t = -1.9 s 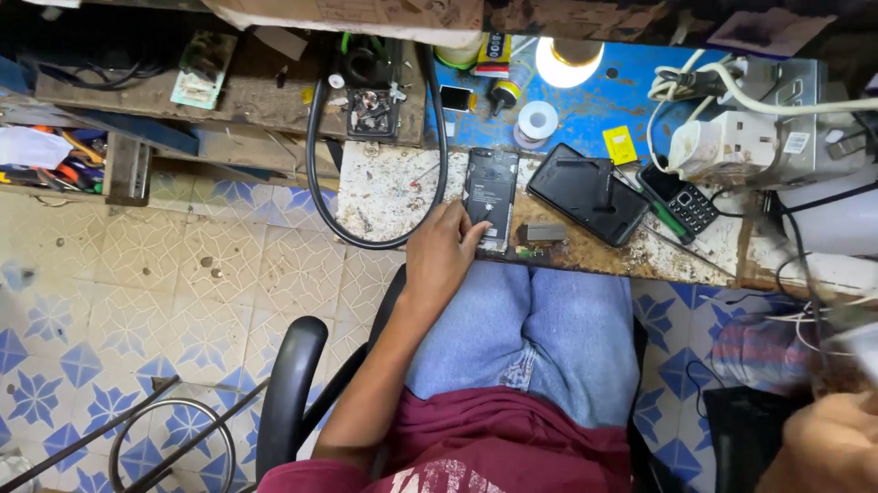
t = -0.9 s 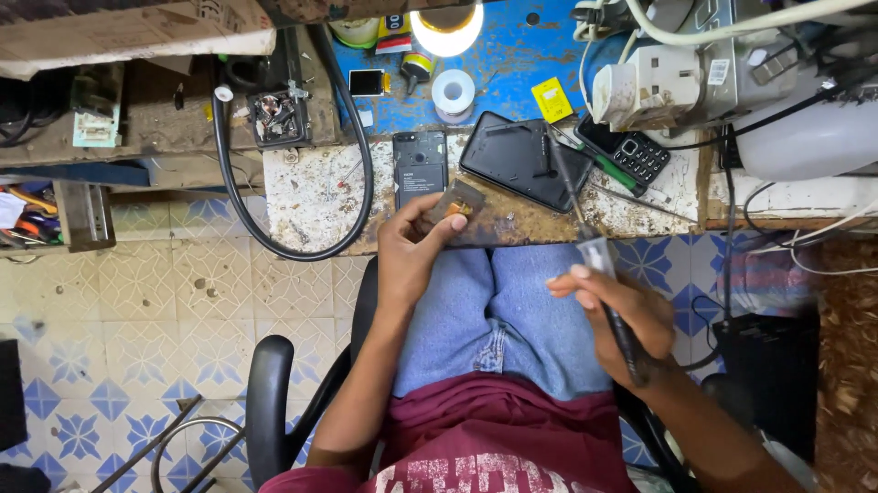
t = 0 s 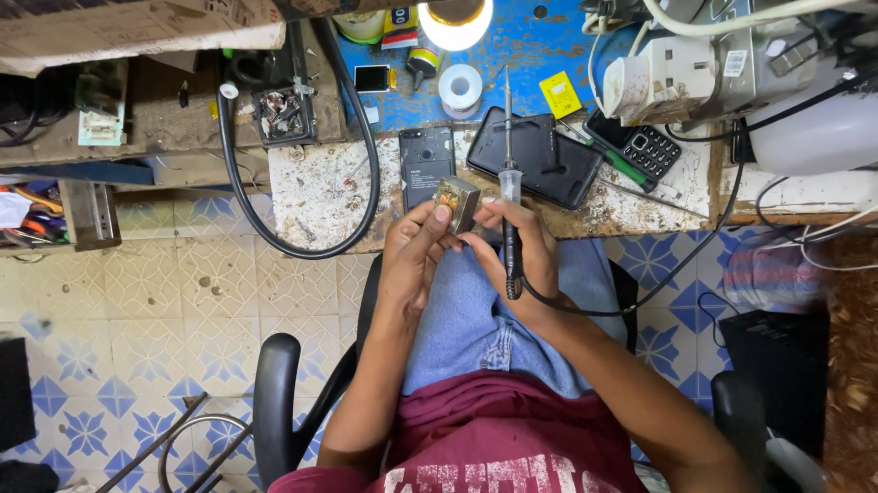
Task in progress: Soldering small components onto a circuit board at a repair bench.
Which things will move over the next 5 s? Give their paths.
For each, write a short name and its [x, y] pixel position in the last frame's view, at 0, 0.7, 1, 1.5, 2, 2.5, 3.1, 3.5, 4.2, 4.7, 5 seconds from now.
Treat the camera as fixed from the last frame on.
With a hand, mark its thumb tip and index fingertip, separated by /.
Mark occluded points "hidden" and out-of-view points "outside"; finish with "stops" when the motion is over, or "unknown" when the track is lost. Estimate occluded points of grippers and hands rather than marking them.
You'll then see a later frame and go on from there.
soldering iron with black handle: [510, 186] [529, 180] [538, 182] [535, 185] [535, 187] [540, 187] [537, 228] [539, 207] [550, 222] [540, 223] [537, 219]
small grey metal block: [457, 204] [345, 181] [337, 184] [344, 186] stops
left hand: [446, 209]/[460, 206] [359, 191]/[326, 172] [346, 192]/[320, 173] [487, 238]/[477, 216] [496, 230]/[492, 217] [493, 238]/[480, 239] [474, 222]/[471, 226] [472, 220]/[467, 227] [471, 224]/[465, 215] [470, 236]/[467, 220] [473, 232]/[467, 228]
right hand: [469, 233]/[491, 200] [492, 223]/[507, 189] [499, 226]/[516, 193] [496, 230]/[512, 199] [498, 229]/[509, 200] [504, 222]/[505, 196] [510, 255]/[499, 237] [513, 235]/[502, 218] [526, 244]/[511, 236] [516, 243]/[501, 234] [514, 240]/[498, 231]

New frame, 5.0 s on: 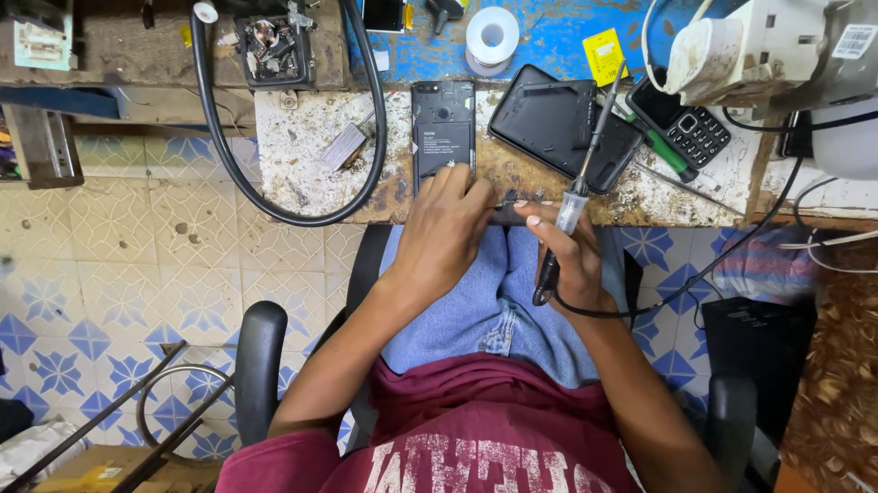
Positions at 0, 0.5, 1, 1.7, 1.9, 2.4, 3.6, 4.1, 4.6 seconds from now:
soldering iron with black handle: [572, 210] [588, 208] [585, 211] [622, 297] [637, 322] [650, 303] [596, 306] [585, 307] [585, 307]
white spool of solder wire: [491, 37] [491, 37] [491, 37] [494, 36] [494, 35] [445, 259] [485, 266] stops
left hand: [490, 212]/[484, 208] [490, 222]/[484, 228] [496, 220]/[495, 216] [496, 68]/[482, 7] [486, 67]/[484, 18] [489, 252]/[473, 224] [501, 252]/[496, 235] stops
right hand: [542, 230]/[525, 218] [553, 227]/[540, 216] [551, 233]/[536, 223] [582, 334]/[584, 314] [601, 374]/[622, 335] [640, 312]/[674, 309] [589, 320]/[607, 314] [577, 326]/[590, 322] [575, 325]/[588, 321]

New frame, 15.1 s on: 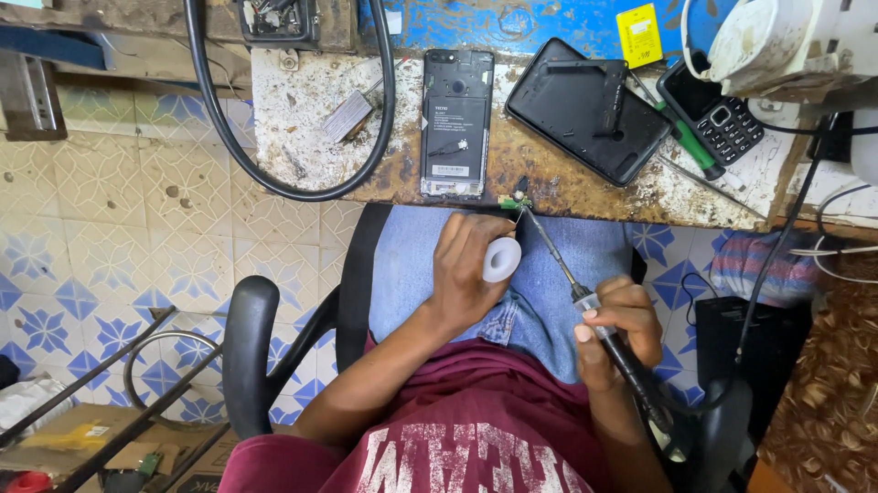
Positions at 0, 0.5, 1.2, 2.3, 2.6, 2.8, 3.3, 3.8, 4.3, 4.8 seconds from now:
soldering iron with black handle: [587, 305] [601, 319] outside [605, 307] [607, 309] [607, 308] [619, 290] [597, 256] [613, 256] [638, 306]
small green circuit board: [513, 203] [513, 203] [513, 203] hidden hidden hidden [542, 234] [545, 272] [543, 259] [533, 214]
white spool of solder wire: [501, 259] [387, 253] [274, 146] stops
left hand: [514, 243]/[515, 229] [422, 233]/[359, 228] [292, 159]/[236, 112] [511, 207]/[534, 189] [509, 211]/[525, 187] [513, 212]/[524, 189] [545, 256]/[543, 246] [539, 290]/[542, 276] [536, 277]/[540, 267] [530, 230]/[528, 223]
right hand: [580, 326]/[588, 322] [596, 343]/[611, 335] outside [597, 311]/[572, 309] [596, 315]/[576, 309] [596, 314]/[577, 308] [593, 300]/[586, 283] [566, 276]/[572, 251] [573, 277]/[585, 250] [635, 331]/[637, 313]

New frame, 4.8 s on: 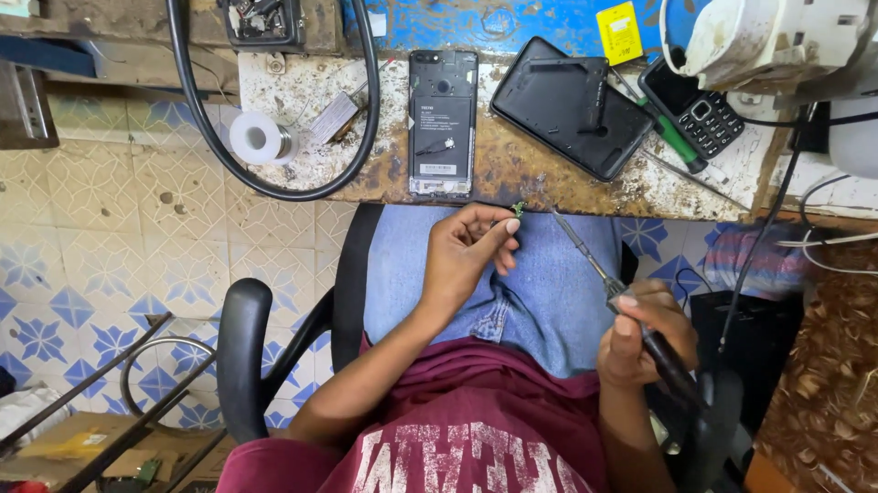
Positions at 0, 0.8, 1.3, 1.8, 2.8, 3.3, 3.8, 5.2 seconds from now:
soldering iron with black handle: [621, 297] [613, 286] [610, 288] [608, 289] [680, 317] [637, 306] [624, 301] [617, 296]
small green circuit board: [519, 210] [509, 210] [510, 209] [513, 210] [540, 207] stops
left hand: [514, 225]/[513, 218] [510, 222]/[510, 217] [510, 222]/[509, 216] [511, 223]/[510, 218] [531, 217]/[530, 207] stops
right hand: [618, 322]/[621, 304] [619, 300]/[628, 294] [617, 303]/[626, 296] [616, 303]/[623, 295] [687, 323]/[702, 316] [636, 327]/[649, 315] [617, 323]/[631, 311] [617, 317]/[626, 305]

